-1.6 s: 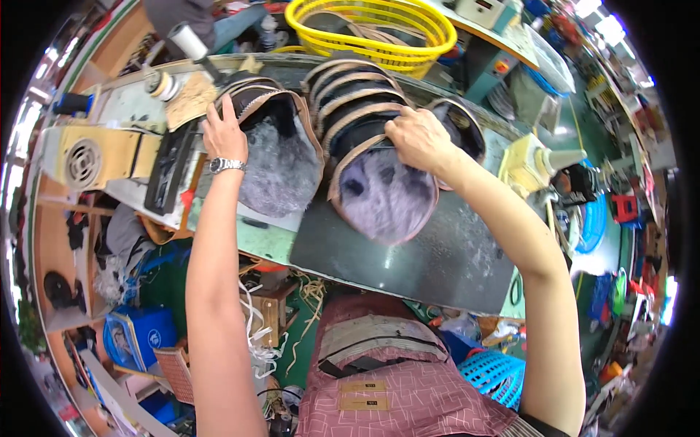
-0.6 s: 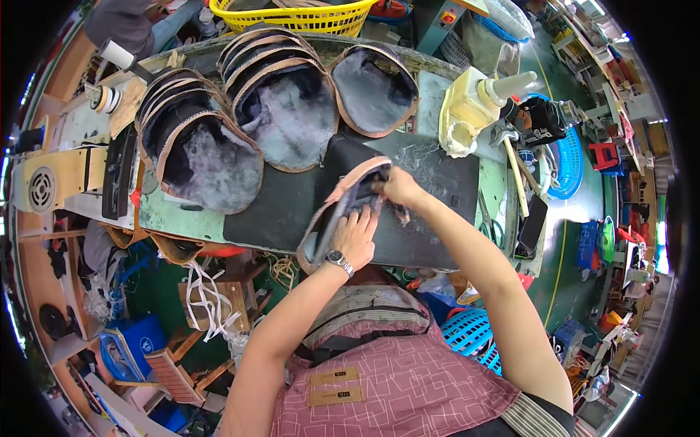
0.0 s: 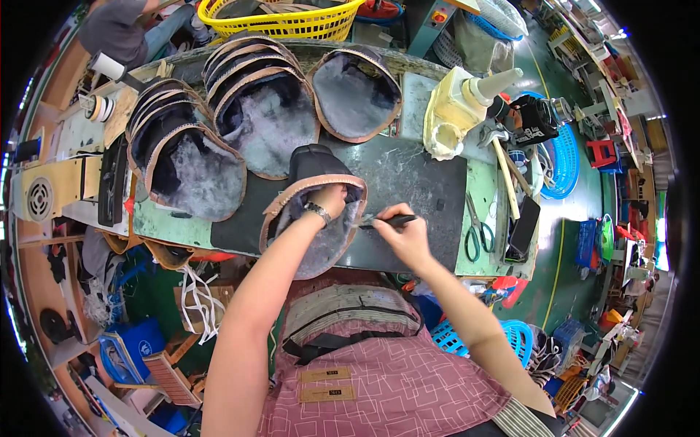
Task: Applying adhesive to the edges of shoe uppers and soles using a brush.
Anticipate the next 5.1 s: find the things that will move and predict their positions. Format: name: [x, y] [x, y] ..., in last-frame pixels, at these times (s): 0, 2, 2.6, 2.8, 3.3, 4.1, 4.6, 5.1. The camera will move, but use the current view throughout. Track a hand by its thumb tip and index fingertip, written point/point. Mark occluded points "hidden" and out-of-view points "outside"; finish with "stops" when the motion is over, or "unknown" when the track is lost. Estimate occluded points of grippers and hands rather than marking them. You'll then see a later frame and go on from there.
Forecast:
fur-lined black shoe upper: [315, 213] [319, 182] [318, 185] [311, 203] [313, 210] [318, 209] [312, 199] [200, 188]
black-handled glue brush: [390, 222] [354, 226] [354, 217] [343, 226] [324, 242] [338, 242] [474, 125] [454, 125]
left hand: [344, 192]/[342, 193] [337, 184]/[326, 185] [321, 223]/[323, 212] [302, 237]/[303, 220] [292, 225]/[287, 222] [295, 221]/[290, 224] [282, 236]/[265, 218] [156, 179]/[148, 160]
right hand: [377, 223]/[382, 217] [355, 226]/[354, 217] [353, 205]/[354, 208] [332, 224]/[331, 221] [315, 245]/[315, 241] [319, 250]/[328, 245] [473, 128]/[485, 121] [274, 170]/[269, 135]

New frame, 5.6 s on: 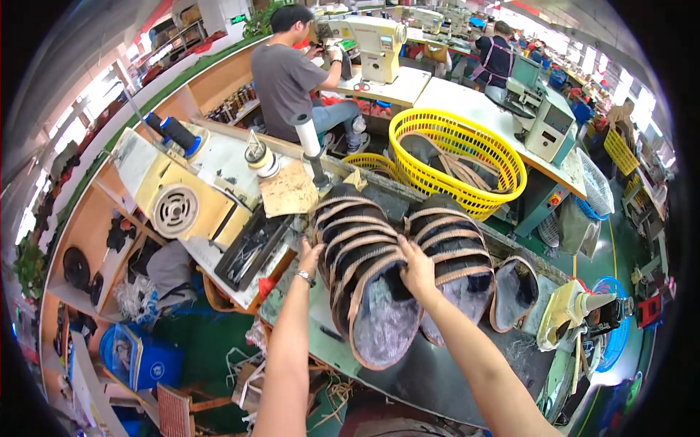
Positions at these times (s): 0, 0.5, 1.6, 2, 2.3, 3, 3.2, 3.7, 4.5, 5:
fur-lined black shoe upper: [385, 311] [384, 315] [346, 274] stops
fur-lined black shoe upper: [462, 298] [462, 298] [460, 303] [457, 377] [453, 372] [443, 374] [440, 374] [442, 374] [471, 358] [464, 354]
stack of nested shoe uppers: [359, 251] [362, 249] [308, 218] stops
black-handled glue brush: [562, 328] [562, 328] [562, 328] [562, 328] [562, 328] [556, 336] [561, 346] [492, 382] [493, 380] [510, 396]
left hand: [321, 244]/[306, 235] [331, 228]/[312, 212] [439, 286]/[444, 266] [464, 355]/[476, 344] [471, 381]/[479, 367] [470, 371]/[466, 364] [473, 359]/[465, 356] [476, 369]/[470, 366] [457, 383]/[473, 371] [458, 388]/[459, 374]
right hand: [408, 266]/[402, 236] [407, 273]/[401, 244] [488, 318]/[492, 303] [472, 383]/[469, 370] [486, 371]/[483, 360] [554, 336]/[556, 333] [570, 338]/[565, 343] [488, 384]/[498, 382] [495, 376]/[492, 379] [521, 389]/[514, 391]

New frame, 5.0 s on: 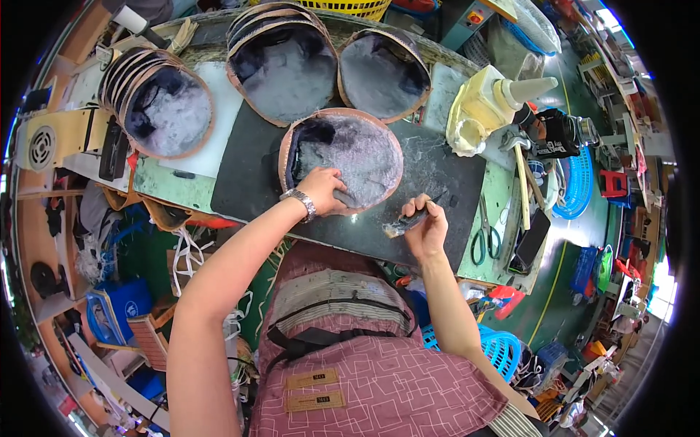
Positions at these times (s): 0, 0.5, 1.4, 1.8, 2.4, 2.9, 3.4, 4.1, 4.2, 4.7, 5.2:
fur-lined black shoe upper: [340, 162] [342, 161] [326, 201] [327, 192] [330, 197] [337, 200] [313, 173] [175, 127] stops
fur-lined black shoe upper: [283, 74] [283, 74] [283, 74] [283, 74] [283, 74] [283, 74] [288, 68] [312, 191] [312, 194] [321, 198] [326, 196]
black-handled glue brush: [416, 215] [378, 198] [333, 227] [333, 225] [354, 226] [364, 221] [364, 195] [363, 163] [367, 166] [384, 182] [398, 196]
left hand: [343, 208]/[342, 189] [338, 172]/[331, 161] [310, 217]/[305, 205] [305, 213]/[302, 205] [315, 200]/[308, 197] [325, 231]/[325, 211] [230, 150]/[231, 136] [333, 200]/[341, 177] [336, 209]/[346, 184] [347, 196]/[347, 173] [369, 203]/[362, 194]
right hand: [431, 204]/[421, 208] [372, 201]/[381, 199] [328, 221]/[331, 221] [326, 224]/[327, 220] [341, 231]/[349, 225] [350, 225]/[358, 220] [298, 27]/[300, 15] [362, 168]/[371, 163] [364, 202]/[368, 192] [369, 217]/[367, 194] [378, 191]/[378, 191]

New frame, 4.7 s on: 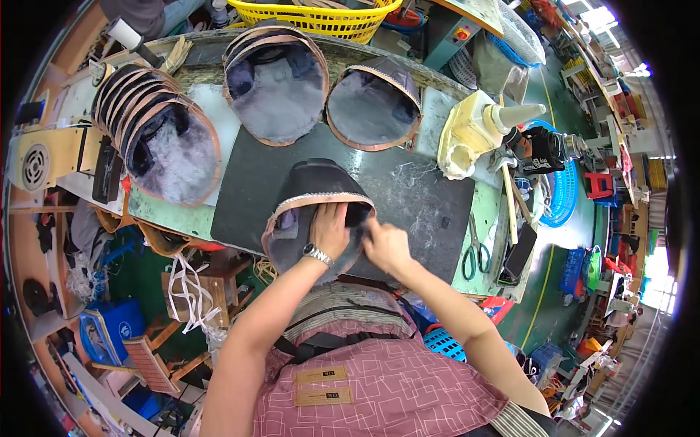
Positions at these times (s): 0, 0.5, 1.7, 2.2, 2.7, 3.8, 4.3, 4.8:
fur-lined black shoe upper: [318, 222] [324, 220] [322, 220] [324, 220] [328, 221] [337, 193] [340, 181] [342, 185]
black-handled glue brush: [381, 208] [394, 220] [403, 225] [471, 153] [377, 218] [372, 216] [397, 232] [377, 243]
left hand: [345, 221]/[345, 199] [366, 227]/[359, 218] [356, 224]/[365, 206] [362, 224]/[359, 212] [360, 203]/[366, 199] [333, 238]/[340, 221] [345, 197]/[340, 188] [341, 206]/[340, 201]
right hand: [367, 240]/[365, 218] [375, 216]/[375, 215] [393, 232]/[376, 220] [473, 152]/[476, 157] [361, 221]/[374, 214] [371, 207]/[370, 209] [377, 232]/[384, 229] [363, 238]/[366, 241]

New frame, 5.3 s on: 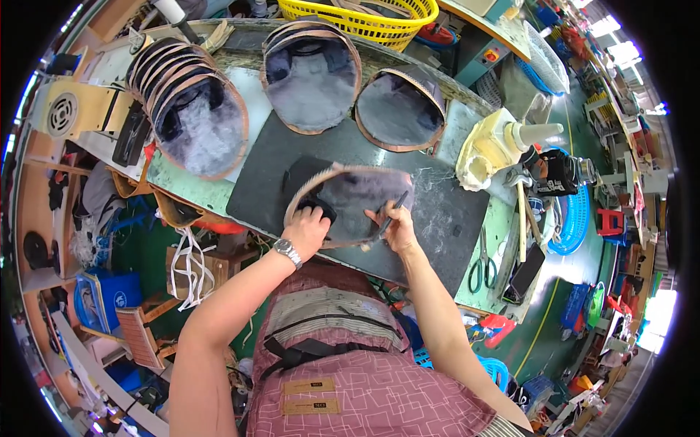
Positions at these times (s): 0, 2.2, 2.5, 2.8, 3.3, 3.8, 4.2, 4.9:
fur-lined black shoe upper: [348, 204] [330, 157] [250, 174] [214, 122] stops
fur-lined black shoe upper: [312, 82] [314, 72] [324, 89] [346, 114] [322, 199] [325, 200] [327, 196] [324, 205]
black-handled glue brush: [386, 222] hidden hidden hidden hidden hidden [389, 197] [419, 221]
left hand: [318, 232]/[318, 229] [272, 161]/[249, 129] [209, 133]/[213, 114] [183, 83]/[191, 63] [362, 233]/[358, 216] [325, 212]/[324, 212] [367, 225]/[365, 204] [363, 187]/[357, 184]
right hand: [389, 211]/[391, 216] [329, 50]/[339, 34] [333, 40]/[334, 37] [365, 53]/[367, 50] [375, 195]/[372, 179] [375, 202]/[379, 196] [379, 199]/[373, 193] [404, 222]/[414, 216]

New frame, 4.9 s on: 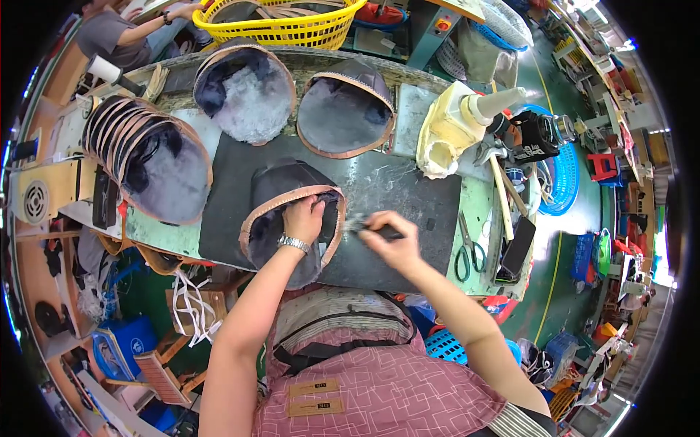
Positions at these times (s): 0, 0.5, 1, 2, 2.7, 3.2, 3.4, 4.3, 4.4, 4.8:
black-handled glue brush: [380, 229] [361, 228] [381, 209] [365, 214] [345, 222] [439, 236] [460, 188] [346, 215] [378, 203] [429, 218]
left hand: [322, 203]/[316, 200] [327, 208]/[321, 203] [333, 214]/[324, 207] [318, 209]/[315, 203] [318, 209]/[314, 202] [338, 204]/[333, 189] [329, 206]/[330, 197] [331, 187]/[327, 187] [331, 190]/[329, 189] [316, 207]/[327, 187]
right hand: [364, 234]/[374, 225] [347, 227]/[364, 227] [366, 207]/[379, 210] [353, 211]/[363, 212] [332, 220]/[337, 224] [430, 225]/[430, 221] [462, 185]/[458, 183] [338, 218]/[347, 211] [366, 206]/[376, 201] [424, 213]/[427, 211]

